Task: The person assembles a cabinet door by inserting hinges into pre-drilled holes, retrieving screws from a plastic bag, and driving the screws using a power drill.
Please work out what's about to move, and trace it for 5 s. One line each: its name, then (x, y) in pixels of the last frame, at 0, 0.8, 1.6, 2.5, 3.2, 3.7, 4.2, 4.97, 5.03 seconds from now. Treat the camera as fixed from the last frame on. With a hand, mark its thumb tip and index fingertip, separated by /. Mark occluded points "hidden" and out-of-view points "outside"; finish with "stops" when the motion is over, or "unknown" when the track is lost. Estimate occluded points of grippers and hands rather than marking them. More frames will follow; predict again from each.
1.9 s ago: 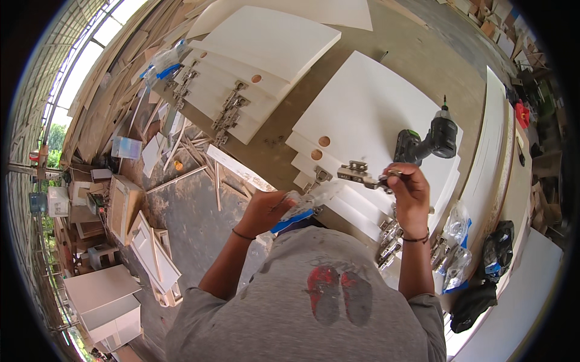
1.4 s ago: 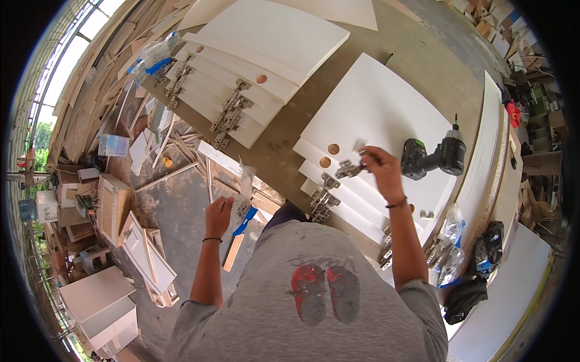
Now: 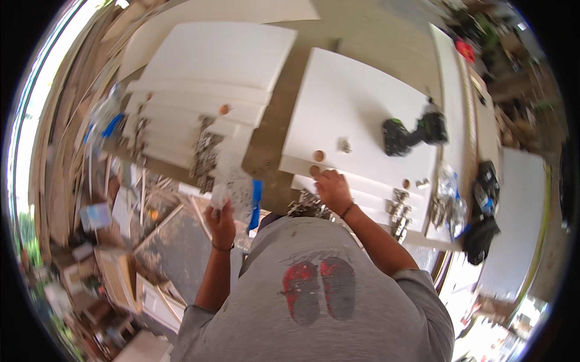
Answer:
metal cabinet hinge: hidden (304, 201) (288, 206) (311, 177) stops
clear plastic bag with blue strip: (236, 188) (428, 204) (469, 198) (448, 167) stops
handful of dark screws: hidden hidden hidden hidden hidden (296, 184) (333, 195) hidden hidden
left hand: (225, 202)/(223, 198) (302, 202)/(284, 201) (292, 214)/(275, 205) (312, 189)/(294, 191) (296, 165)/(296, 172) (297, 171)/(304, 169) (331, 183)/(337, 183) (377, 113)/(376, 118) (381, 102)/(379, 107)
right hand: (317, 185)/(315, 176) (432, 218)/(426, 206) (478, 197)/(481, 200) (415, 204)/(421, 201) (408, 194)/(411, 189) (412, 177)/(413, 170) (391, 177)/(391, 172) (383, 193)/(382, 187) (385, 194)/(383, 189)

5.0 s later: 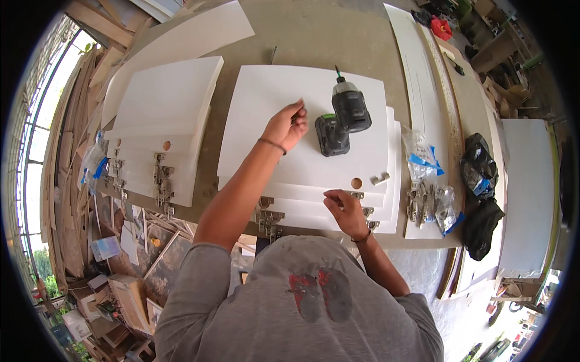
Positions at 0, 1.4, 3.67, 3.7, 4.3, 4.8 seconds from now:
left hand: (300, 102)/(299, 108) (341, 60)/(325, 66) (350, 197)/(344, 183) (350, 197)/(345, 183) (329, 199)/(323, 190) (248, 184)/(248, 174)
right hand: (327, 201)/(327, 195) (355, 201)/(355, 196) (354, 195)/(356, 186) (354, 195)/(355, 186) (354, 192)/(356, 189) (357, 193)/(359, 188)

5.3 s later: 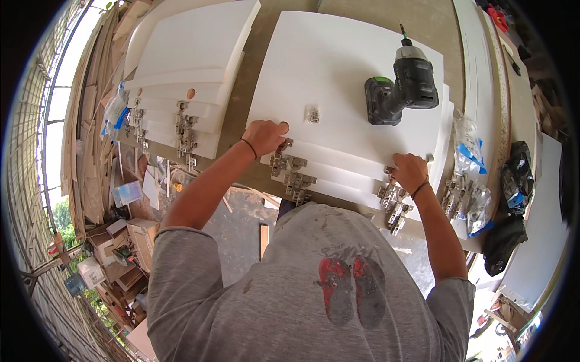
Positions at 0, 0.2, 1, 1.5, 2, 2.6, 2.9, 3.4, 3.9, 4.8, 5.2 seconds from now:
black and green cordless drill: (404, 86) (404, 86) (404, 86) (433, 97) (479, 209) (442, 201) (435, 196) (433, 194) (431, 191) (430, 190) (439, 201)
left hand: (282, 138)/(279, 132) (281, 137)/(278, 132) (289, 123)/(289, 122) (373, 156)/(364, 138) (387, 174)/(393, 135) (389, 171)/(394, 137) (390, 170)/(395, 138) (390, 169)/(395, 138) (393, 170)/(398, 139) (390, 168)/(398, 138) (377, 161)/(382, 161)
right hand: (395, 169)/(399, 166) (396, 170)/(398, 167) (389, 122)/(408, 101) (415, 95)/(424, 88) (464, 212)/(482, 194) (437, 209)/(441, 196) (429, 204)/(432, 191) (428, 204)/(430, 188) (427, 200)/(428, 188) (427, 201)/(430, 190) (433, 213)/(440, 190)

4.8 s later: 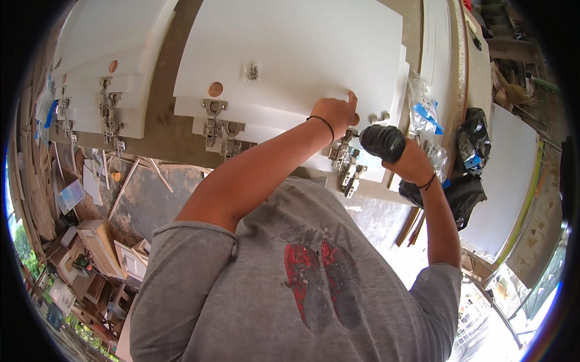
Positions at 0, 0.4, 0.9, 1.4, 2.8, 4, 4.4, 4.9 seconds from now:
black and green cordless drill: (389, 151) (400, 162) (381, 164) (383, 164) (374, 159) (372, 151) (372, 149) (380, 153)
handful of dark screws: hidden (317, 130) (314, 137) (320, 136) (327, 147) hidden hidden (190, 127)
left hand: (340, 128)/(348, 96) (326, 121)/(331, 120) (328, 124)/(326, 128) (334, 124)/(336, 128) (339, 137)/(340, 139) (261, 93)/(268, 98) (227, 113)/(237, 109) (187, 115)/(193, 105)
right hand: (385, 162)/(387, 150) (395, 176)/(400, 151) (372, 179)/(383, 148) (374, 178)/(381, 148) (368, 170)/(374, 156) (365, 163)/(371, 149) (365, 161)/(371, 147) (368, 166)/(378, 153)

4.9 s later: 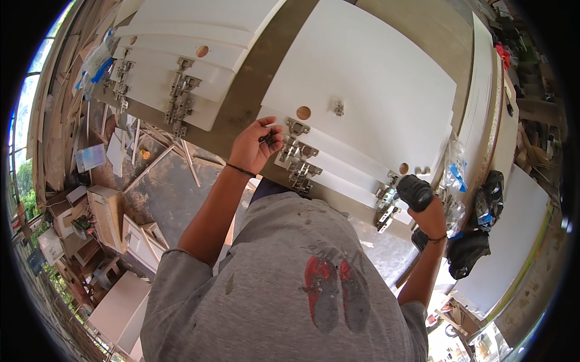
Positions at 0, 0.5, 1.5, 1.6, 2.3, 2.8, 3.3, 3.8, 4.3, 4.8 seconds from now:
black and green cordless drill: (417, 199) (367, 201) (355, 187) (359, 187) (361, 193) (363, 190) (354, 184) (344, 161) (345, 155) (344, 154)
handful of dark screws: (266, 138) (301, 141) hidden hidden hidden hidden hidden hidden hidden hidden
left hand: (267, 126)/(274, 119) (310, 123)/(322, 129) (293, 111)/(299, 123) (300, 113)/(295, 113) (299, 129)/(301, 120) (296, 143)/(302, 121) (295, 140)/(302, 120) (306, 128)/(310, 122) (300, 133)/(302, 130) (294, 140)/(295, 137)
right hand: (408, 208)/(417, 199) (352, 213)/(362, 185) (340, 195)/(350, 175) (343, 196)/(354, 176) (347, 202)/(358, 181) (347, 200)/(361, 182) (343, 191)/(354, 175) (335, 171)/(345, 162) (337, 167)/(346, 158) (338, 165)/(345, 156)

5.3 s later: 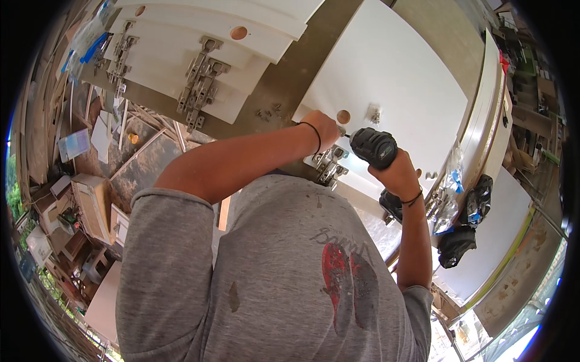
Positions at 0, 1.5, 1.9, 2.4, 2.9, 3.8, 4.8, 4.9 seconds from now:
black and green cordless drill: (377, 156) (373, 149) (373, 149) (382, 166) (387, 184) (371, 181) (362, 170) (361, 170)
left hand: (323, 139)/(321, 139) (327, 140)/(326, 141) (324, 141)/(327, 138) (322, 133)/(331, 129) (328, 136)/(338, 120) (320, 132)/(326, 137) stops
right hand: (372, 166)/(377, 157) (369, 161)/(374, 152) (369, 162)/(373, 152) (374, 179)/(379, 162) (378, 194)/(385, 178) (364, 194)/(369, 176) (348, 188)/(363, 166) (348, 187)/(362, 166)

